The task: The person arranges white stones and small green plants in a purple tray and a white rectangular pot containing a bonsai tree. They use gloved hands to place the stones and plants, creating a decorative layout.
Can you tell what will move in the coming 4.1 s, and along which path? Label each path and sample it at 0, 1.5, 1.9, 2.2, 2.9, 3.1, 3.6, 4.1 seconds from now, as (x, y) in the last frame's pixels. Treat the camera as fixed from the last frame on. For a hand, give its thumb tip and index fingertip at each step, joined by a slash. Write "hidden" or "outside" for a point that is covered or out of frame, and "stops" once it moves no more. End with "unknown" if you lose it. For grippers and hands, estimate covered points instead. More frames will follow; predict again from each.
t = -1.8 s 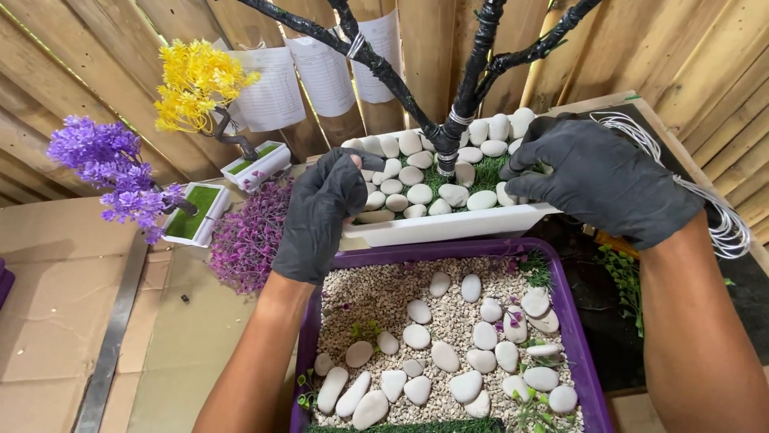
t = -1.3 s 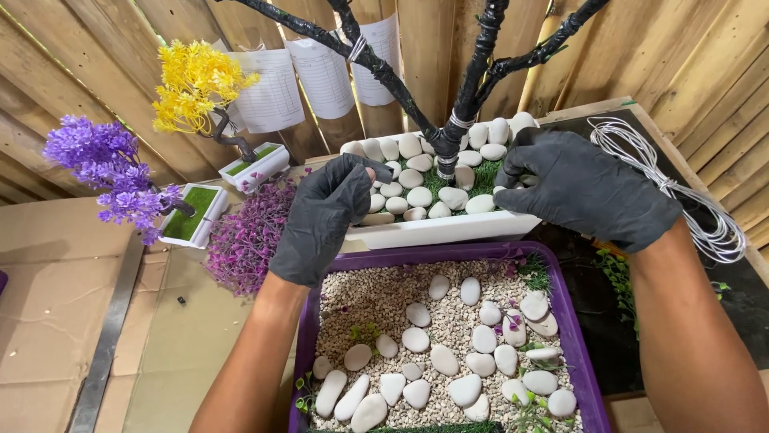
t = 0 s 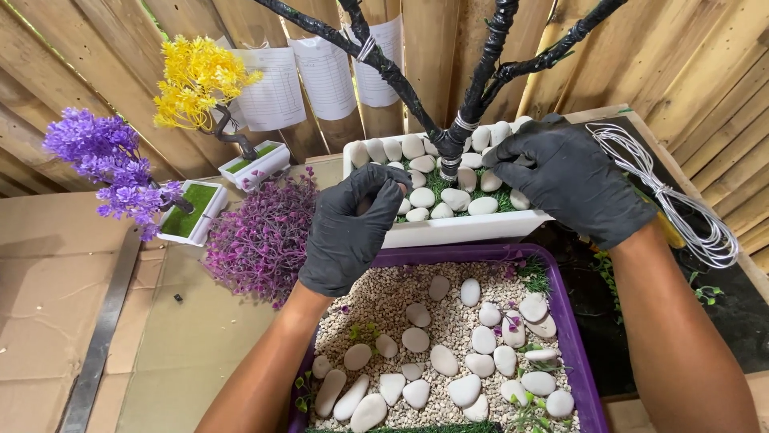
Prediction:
left hand: (397, 183)/(407, 187) (401, 184)/(409, 189) (401, 185)/(409, 191) (400, 185)/(410, 190) (400, 185)/(409, 192) (400, 186)/(408, 192) (392, 180)/(406, 184) (353, 176)/(439, 169)
right hand: (494, 160)/(484, 155) (544, 151)/(521, 134) (507, 169)/(509, 155) (513, 165)/(521, 163) (517, 165)/(519, 156) (509, 170)/(510, 165) (516, 170)/(522, 174) (387, 245)/(396, 219)

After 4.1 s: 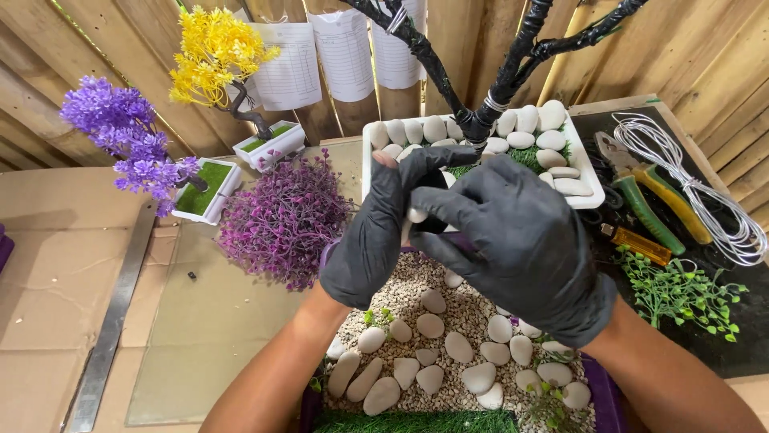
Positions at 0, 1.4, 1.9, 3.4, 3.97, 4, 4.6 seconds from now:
small rounded white stone: (417, 214) (514, 148) (513, 149) (506, 150) (531, 138) (531, 138) hidden
smooth white pebble: hidden hidden hidden hidden (411, 236) (413, 236) (515, 165)
left hand: (383, 153)/(468, 150) (394, 155)/(425, 163) (398, 155)/(429, 162) (365, 144)/(412, 164) (376, 180)/(407, 132) (381, 182)/(407, 132) (456, 189)/(455, 171)
right hand: (413, 227)/(423, 199) (521, 155)/(517, 140) (519, 160)/(510, 143) (512, 162)/(506, 154) (404, 231)/(418, 208) (404, 234)/(420, 211) (518, 152)/(518, 146)

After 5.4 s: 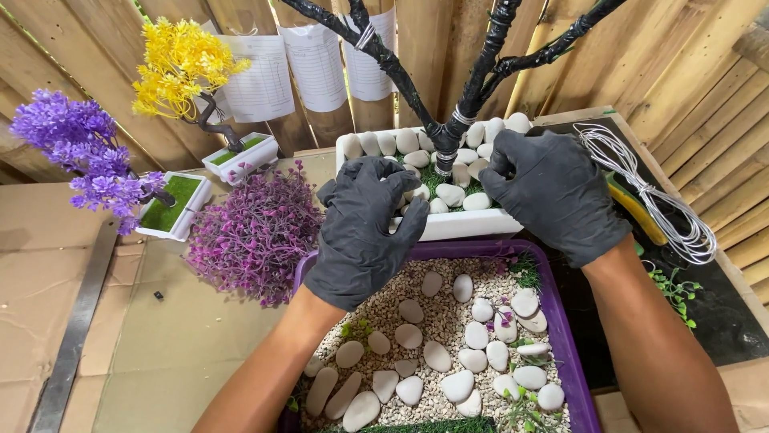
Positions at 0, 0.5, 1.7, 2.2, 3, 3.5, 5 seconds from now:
smooth white pebble: (478, 170) (475, 175) (474, 181) stops
left hand: (425, 196)/(423, 176) (425, 195)/(421, 177) (420, 197)/(414, 188) (419, 198)/(415, 188) (420, 198)/(414, 196) (418, 200)/(411, 206) (425, 204)/(419, 189)
right hand: (486, 169)/(501, 166) (482, 180)/(493, 168) (472, 181)/(457, 170) (478, 183)/(480, 169) (502, 165)/(499, 151) (509, 189)/(503, 193) (487, 193)/(500, 185)

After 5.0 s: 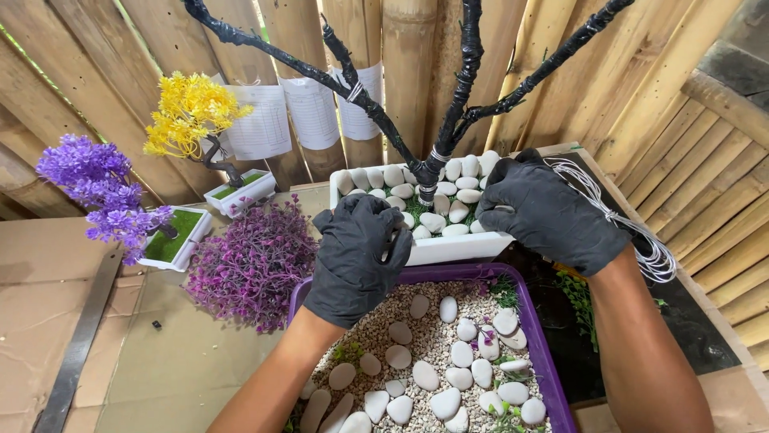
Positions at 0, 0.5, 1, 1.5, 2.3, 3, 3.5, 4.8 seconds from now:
white oval stone: (478, 225) (480, 227) (508, 222) stops
right hand: (465, 221)/(477, 214) (469, 216)/(479, 208) (504, 206)/(506, 207) (490, 206)/(504, 204) (503, 194)/(504, 195) (487, 204)/(501, 209) (486, 194)/(504, 204) (475, 178)/(484, 172)

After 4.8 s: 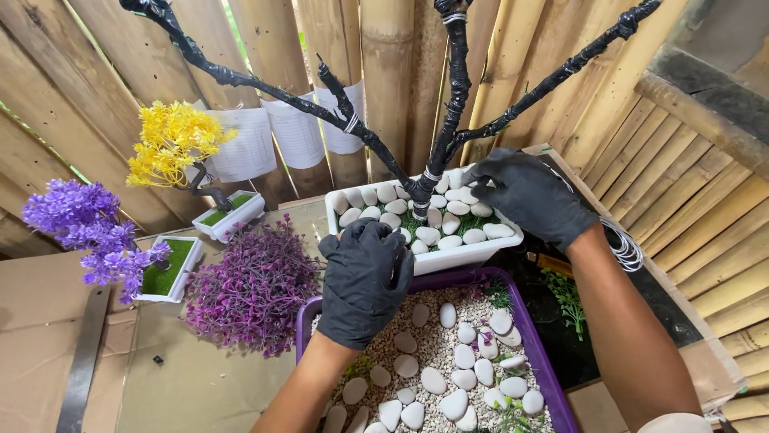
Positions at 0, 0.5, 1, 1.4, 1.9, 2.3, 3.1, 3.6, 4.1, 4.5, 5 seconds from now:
left hand: (411, 252)/(406, 236) (418, 252)/(404, 221) (408, 252)/(403, 239) (414, 244)/(399, 220) (418, 251)/(401, 225) (420, 247)/(394, 217) stops
right hand: (464, 192)/(472, 186) (487, 234)/(504, 223) (463, 229)/(475, 216) (461, 227)/(469, 216) (460, 226)/(470, 217) (470, 207)/(473, 196) (468, 215)/(472, 205) (479, 219)/(475, 208) (478, 208)/(478, 201) (465, 218)/(475, 213) (472, 221)/(473, 213)

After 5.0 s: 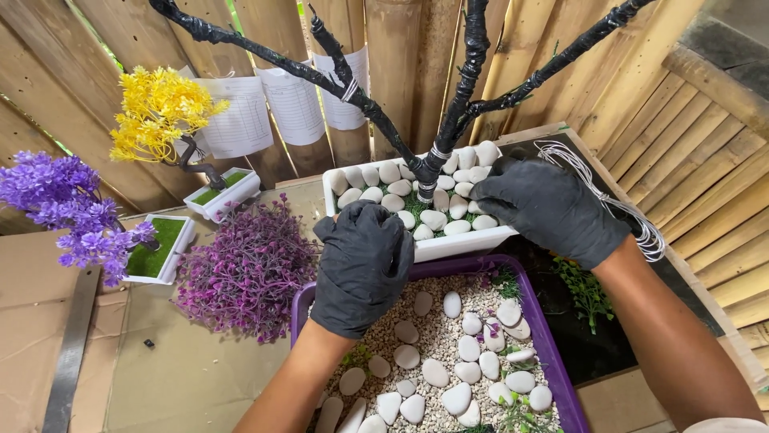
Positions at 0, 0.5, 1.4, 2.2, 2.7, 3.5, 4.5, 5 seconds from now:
left hand: (419, 247)/(392, 203) (418, 249)/(393, 203) (417, 255)/(397, 206) (418, 262)/(402, 205) (411, 265)/(399, 209) (412, 241)/(408, 225) (413, 239)/(406, 223) (411, 241)/(400, 225)
right hand: (479, 207)/(481, 199) (466, 215)/(467, 206) (477, 210)/(475, 206) (485, 194)/(489, 187) (490, 196)/(501, 195) (478, 185)/(470, 164) (498, 211)/(489, 189) (452, 381)/(437, 355)

